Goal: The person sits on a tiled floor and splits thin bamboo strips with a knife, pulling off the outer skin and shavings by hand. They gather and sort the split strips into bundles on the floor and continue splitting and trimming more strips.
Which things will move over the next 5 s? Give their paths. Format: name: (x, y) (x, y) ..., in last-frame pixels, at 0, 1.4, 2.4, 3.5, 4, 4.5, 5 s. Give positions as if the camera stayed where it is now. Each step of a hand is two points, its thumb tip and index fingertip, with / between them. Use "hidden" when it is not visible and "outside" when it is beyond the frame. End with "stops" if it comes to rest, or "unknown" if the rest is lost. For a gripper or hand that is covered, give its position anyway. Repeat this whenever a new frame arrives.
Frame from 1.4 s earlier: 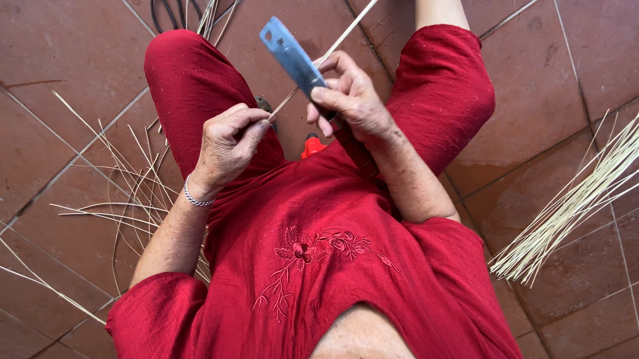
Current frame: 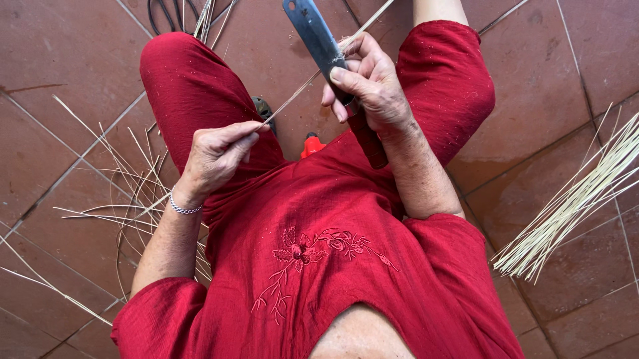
knife with wooden handle: (339, 80) (359, 69) (348, 82) (414, 8) outside outside outside
thin bamboo strip: (295, 95) (297, 92) (305, 97) hidden hidden hidden (204, 312)
left hand: (253, 137)/(262, 127) (241, 145)/(248, 133) (260, 134)/(268, 121) (23, 228)/(21, 230) unknown
right hand: (339, 69)/(341, 53) (354, 56)/(358, 43) (349, 71)/(349, 52) outside outside outside outside

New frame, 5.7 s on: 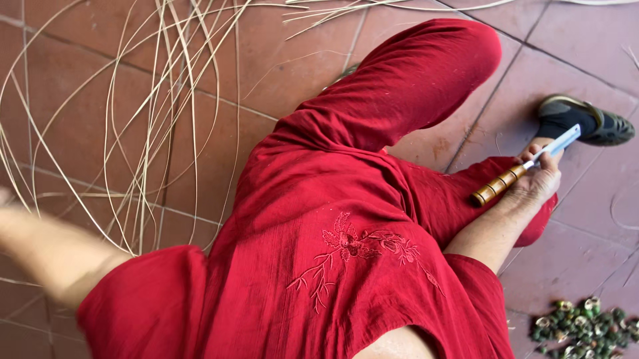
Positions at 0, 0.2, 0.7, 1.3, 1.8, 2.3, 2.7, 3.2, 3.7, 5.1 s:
knife with wooden handle: (527, 166) (514, 176) (497, 186) (492, 180) (501, 157) (550, 212) (457, 172) (472, 172) (479, 178) (459, 172)
thin bamboo strip: hidden hidden hidden outside (514, 106) (512, 150) (485, 147) (453, 141) (446, 125) (469, 135)
left hand: (16, 164)/(7, 155) outside outside outside (480, 100)/(490, 100) (432, 112)/(436, 117) (442, 139)/(441, 144) (401, 126)/(404, 131) (365, 79)/(378, 74) (436, 122)/(439, 120)
right hand: (553, 141)/(549, 135) (536, 158)/(534, 152) (514, 175)/(515, 169) (511, 168)/(515, 158) (512, 159)/(528, 126) (585, 202)/(602, 187) (470, 166)/(474, 144) (484, 164)/(490, 154) (500, 167)/(507, 160) (483, 166)/(492, 153)

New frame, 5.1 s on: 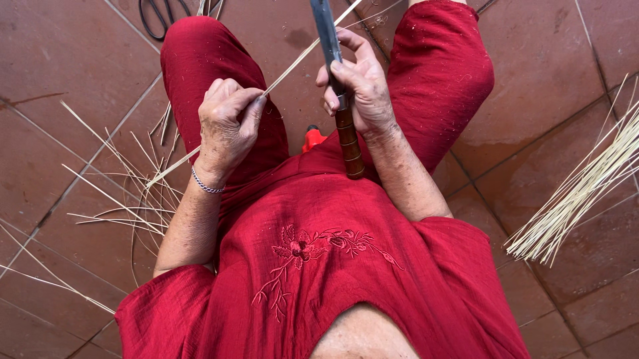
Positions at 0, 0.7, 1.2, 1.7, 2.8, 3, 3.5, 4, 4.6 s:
knife with wooden handle: (337, 88) (392, 81) (311, 106) (313, 101) (310, 114) (328, 99) (373, 72) (347, 84) (372, 80)
thin bamboo strip: (295, 65) (295, 57) (300, 55) (306, 52) (308, 70) (298, 87) (294, 90) (309, 71) (315, 64)
left hand: (262, 98)/(260, 96) (263, 93)/(263, 88) (270, 90)/(273, 82) (273, 93)/(277, 89) (278, 100)/(283, 93) (272, 110)/(277, 108) (218, 147)/(226, 143) (276, 107)/(275, 101) (269, 113)/(272, 110)
right hand: (338, 63)/(339, 35) (405, 42)/(400, 14) (306, 102)/(298, 53) (310, 97)/(312, 61) (302, 104)/(295, 86) (322, 80)/(320, 69) (371, 45)/(375, 32) (347, 67)/(347, 37) (379, 53)/(374, 13)

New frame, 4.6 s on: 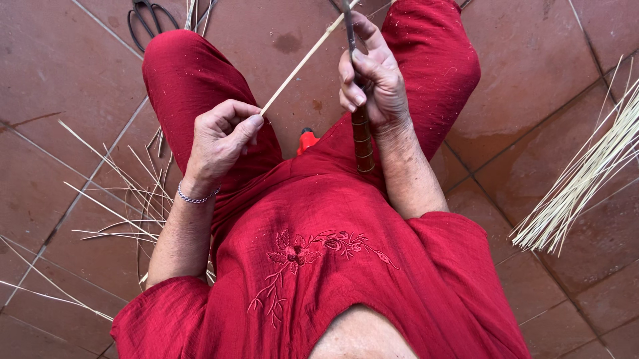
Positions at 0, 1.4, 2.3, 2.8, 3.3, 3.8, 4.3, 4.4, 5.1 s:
knife with wooden handle: (356, 80) (335, 84) (326, 91) (410, 63) (465, 52) (454, 62) (330, 81) (374, 61) (305, 107)
thin bamboo strip: (298, 68) (293, 91) (300, 87) (303, 84) (294, 78) (203, 66) (280, 73) (283, 68) (305, 70)
left hand: (257, 119)/(260, 116) (255, 125)/(260, 123) (277, 112)/(278, 101) (215, 139)/(220, 134) (150, 149)/(149, 146) (164, 127)/(169, 123) (244, 104)/(247, 97) (217, 110)/(225, 106) (268, 107)/(271, 99)
right hand: (360, 52)/(353, 13) (335, 69)/(332, 59) (323, 81)/(324, 69) (415, 34)/(417, 23) (483, 15)/(466, 34) (482, 31)/(467, 27) (328, 73)/(318, 41) (377, 38)/(372, 4) (300, 98)/(288, 73)

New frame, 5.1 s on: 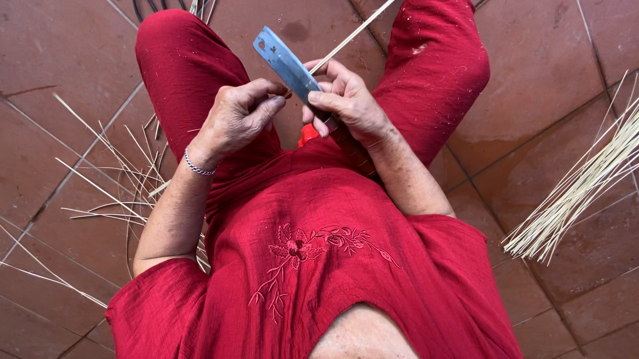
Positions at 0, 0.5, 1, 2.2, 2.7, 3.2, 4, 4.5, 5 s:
knife with wooden handle: (318, 102) (353, 76) (373, 58) (372, 63) (371, 40) (362, 33) (371, 28) (377, 43) (371, 43)
thin bamboo strip: (319, 65) (301, 75) (308, 77) outside (98, 233) (122, 324) hidden hidden hidden
left hand: (279, 100)/(283, 92) (266, 108)/(273, 106) (253, 122)/(260, 119) (70, 101)/(60, 99) unknown
right hand: (313, 93)/(301, 67) (351, 62)/(344, 31) (372, 42)/(369, 28) (373, 32)/(366, 11) (367, 12)/outside (351, 5)/outside (363, 1)/outside (374, 16)/(371, 3) (366, 18)/(366, 3)

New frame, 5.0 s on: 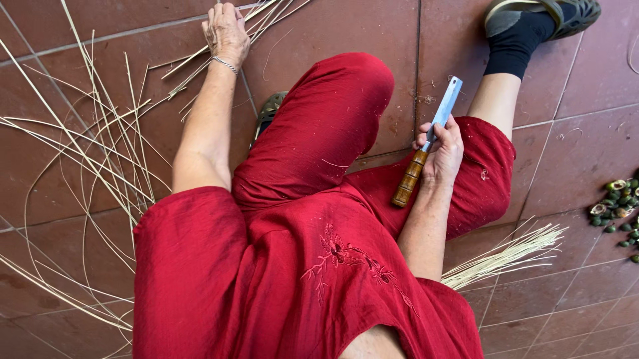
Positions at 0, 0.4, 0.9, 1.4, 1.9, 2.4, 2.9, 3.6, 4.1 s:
knife with wooden handle: (428, 142) (432, 147) (408, 145) (386, 158) (391, 157) (420, 153) (357, 167) (435, 155) (384, 160)
thin bamboo strip: hidden (304, 15) (372, 124) (364, 144) (355, 155) (334, 134) (366, 128) (339, 139) (358, 152)
left hand: (248, 4)/outside (290, 24)/(292, 23) (339, 146)/(345, 144) (349, 157)/(358, 146) (315, 182)/(315, 180) (224, 166)/(221, 155) (324, 152)/(326, 147) (211, 162)/(215, 158) (321, 164)/(330, 143)
right hand: (439, 125)/(441, 109) (445, 131)/(445, 111) (418, 138)/(404, 92) (393, 154)/(387, 115) (398, 150)/(396, 128) (432, 139)/(436, 111) (362, 161)/(358, 134) (455, 137)/(457, 115) (395, 149)/(399, 122)

